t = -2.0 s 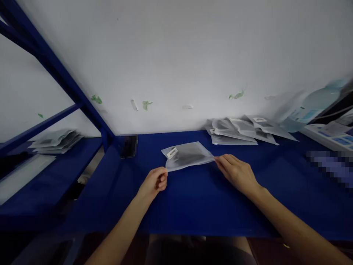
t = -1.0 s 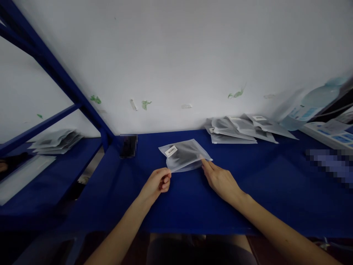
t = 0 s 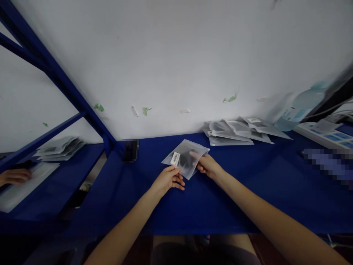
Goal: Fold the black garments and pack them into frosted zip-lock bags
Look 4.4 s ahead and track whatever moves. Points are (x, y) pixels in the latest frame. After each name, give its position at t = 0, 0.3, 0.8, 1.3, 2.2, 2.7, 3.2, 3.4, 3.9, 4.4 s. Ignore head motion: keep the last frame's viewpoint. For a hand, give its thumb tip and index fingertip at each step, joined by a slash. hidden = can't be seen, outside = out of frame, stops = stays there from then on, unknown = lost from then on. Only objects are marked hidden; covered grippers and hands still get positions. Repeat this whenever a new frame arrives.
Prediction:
frosted zip-lock bag with barcode label: (185, 158) (178, 153) (170, 147) stops
black garment: (188, 160) (191, 163) (187, 179) (186, 178) (191, 179) (196, 172) (193, 173) (197, 178) (198, 189) (199, 189)
left hand: (182, 167)/(180, 172) (172, 161)/(174, 162) (154, 156)/(151, 153) (172, 185)/(177, 178) (173, 180)/(172, 166) (158, 176)/(157, 167) (160, 184)/(165, 182) (157, 212)/(166, 212) (169, 196)/(174, 191) (179, 172)/(181, 174)
right hand: (189, 152)/(193, 160) (194, 159)/(200, 167) (193, 185)/(186, 190) (177, 187)/(173, 173) (205, 178)/(204, 170) (248, 163)/(248, 159) (223, 172)/(221, 170) (235, 195)/(231, 191) (236, 187)/(232, 183) (225, 173)/(222, 175)

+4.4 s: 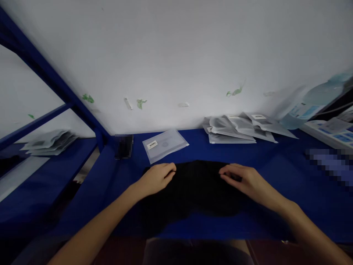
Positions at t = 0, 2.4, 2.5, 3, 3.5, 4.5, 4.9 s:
black garment: (194, 190) (185, 201) stops
frosted zip-lock bag with barcode label: (270, 125) hidden (268, 124) (203, 160) (197, 169) (190, 170) (190, 169)
left hand: (174, 171)/(176, 174) (160, 185)/(161, 167) (161, 186)/(163, 168) (171, 182)/(174, 183) (180, 183)/(178, 192) (164, 179)/(159, 187) (164, 179)/(159, 191)

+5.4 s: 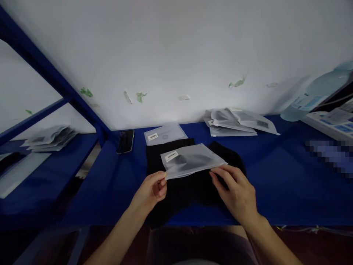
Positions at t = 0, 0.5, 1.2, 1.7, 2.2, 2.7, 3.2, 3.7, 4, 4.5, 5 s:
frosted zip-lock bag with barcode label: (192, 160) (193, 160) (192, 161) (196, 159) (178, 137) (164, 140) (164, 140) (164, 140) (164, 140) (168, 139) (166, 134)
black garment: hidden hidden (191, 160) (193, 162) (172, 157) (177, 157) (181, 166) (175, 171) (179, 176) (196, 173) (197, 173)
left hand: (167, 172)/(163, 183) (167, 172)/(163, 184) (175, 175)/(171, 184) (172, 154)/(178, 155) (160, 129)/(163, 130) (152, 156)/(166, 166) (161, 169)/(162, 166) (158, 172)/(159, 168) (148, 162)/(148, 163) (149, 141)/(146, 143) (147, 142)/(144, 141)
right hand: (214, 175)/(210, 168) (213, 175)/(208, 166) (197, 171)/(195, 167) (198, 178)/(194, 172) (182, 160)/(182, 158) (182, 167)/(182, 165) (199, 168)/(201, 168) (198, 172)/(201, 157) (206, 171)/(206, 164) (238, 165)/(247, 159) (244, 166)/(251, 157)

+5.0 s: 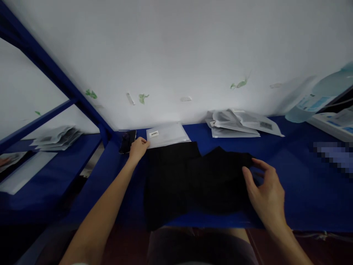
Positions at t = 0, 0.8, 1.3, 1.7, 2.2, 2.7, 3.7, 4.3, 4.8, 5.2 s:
black garment: (199, 174) (195, 175) (196, 185) (196, 187) (194, 186) (194, 179) (193, 183) stops
frosted zip-lock bag with barcode label: (259, 123) (259, 123) (259, 123) (259, 123) (259, 123) (259, 123) (259, 123) (259, 123) (262, 122) (205, 136)
left hand: (149, 142)/(146, 142) (149, 162)/(152, 161) (144, 220)/(156, 219) (159, 196)/(167, 190) (168, 170)/(171, 171) (169, 139)/(170, 139) (180, 151)/(183, 144) (161, 159)/(162, 149) (160, 158)/(162, 149) (171, 152)/(181, 153)
right hand: (245, 168)/(254, 159) (235, 164)/(231, 159) (251, 208)/(240, 198) (248, 189)/(241, 181) (226, 178)/(221, 174) (227, 140)/(227, 138) (225, 155)/(226, 154) (252, 135)/(250, 138) (262, 121)/(260, 119) (210, 147)/(207, 149)

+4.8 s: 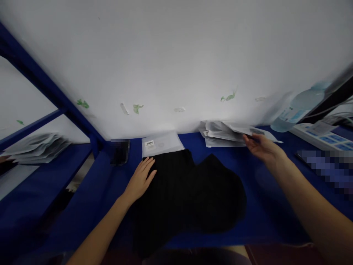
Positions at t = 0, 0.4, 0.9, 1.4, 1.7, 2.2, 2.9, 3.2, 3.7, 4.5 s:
frosted zip-lock bag with barcode label: (251, 132) (199, 148) (180, 166) (168, 164) (170, 164) (180, 163) (182, 162) (186, 165) (182, 170) (162, 137)
black garment: hidden hidden hidden hidden hidden hidden hidden (185, 169) (184, 171) (172, 177)
left hand: (154, 170)/(156, 159) (166, 164)/(176, 165) (155, 167)/(157, 164) (202, 170)/(201, 166) (192, 170)/(196, 170) (150, 178)/(156, 176) (169, 171)/(169, 173) (170, 166)/(170, 170) (160, 171)/(158, 179) (148, 138)/(150, 139)
right hand: (251, 131)/(249, 130) (204, 159)/(202, 161) (208, 173)/(206, 167) (206, 168)/(203, 167) (206, 168)/(204, 168) (208, 165)/(207, 164) (211, 164)/(209, 158) (198, 186)/(189, 180) (191, 173)/(187, 166) (179, 187)/(178, 176)

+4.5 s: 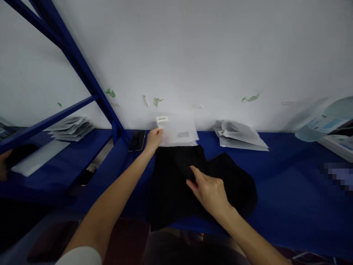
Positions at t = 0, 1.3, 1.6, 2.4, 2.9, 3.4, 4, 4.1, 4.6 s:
black garment: (185, 167) (183, 182) (198, 175) (196, 186) (198, 192) (199, 186) stops
left hand: (164, 129)/(167, 130) (163, 172)/(162, 170) (157, 169)/(156, 164) (151, 199)/(155, 202) (169, 191)/(174, 189) (176, 159)/(177, 161) (183, 167)/(185, 168) (183, 168)/(187, 166) (195, 159)/(199, 144)
right hand: (191, 177)/(190, 167) (196, 181)/(201, 163) (233, 168)/(236, 172) (230, 202)/(225, 200) (232, 194)/(224, 186) (225, 167)/(224, 168) (226, 178)/(223, 179) (225, 174)/(223, 175) (227, 166)/(221, 157)

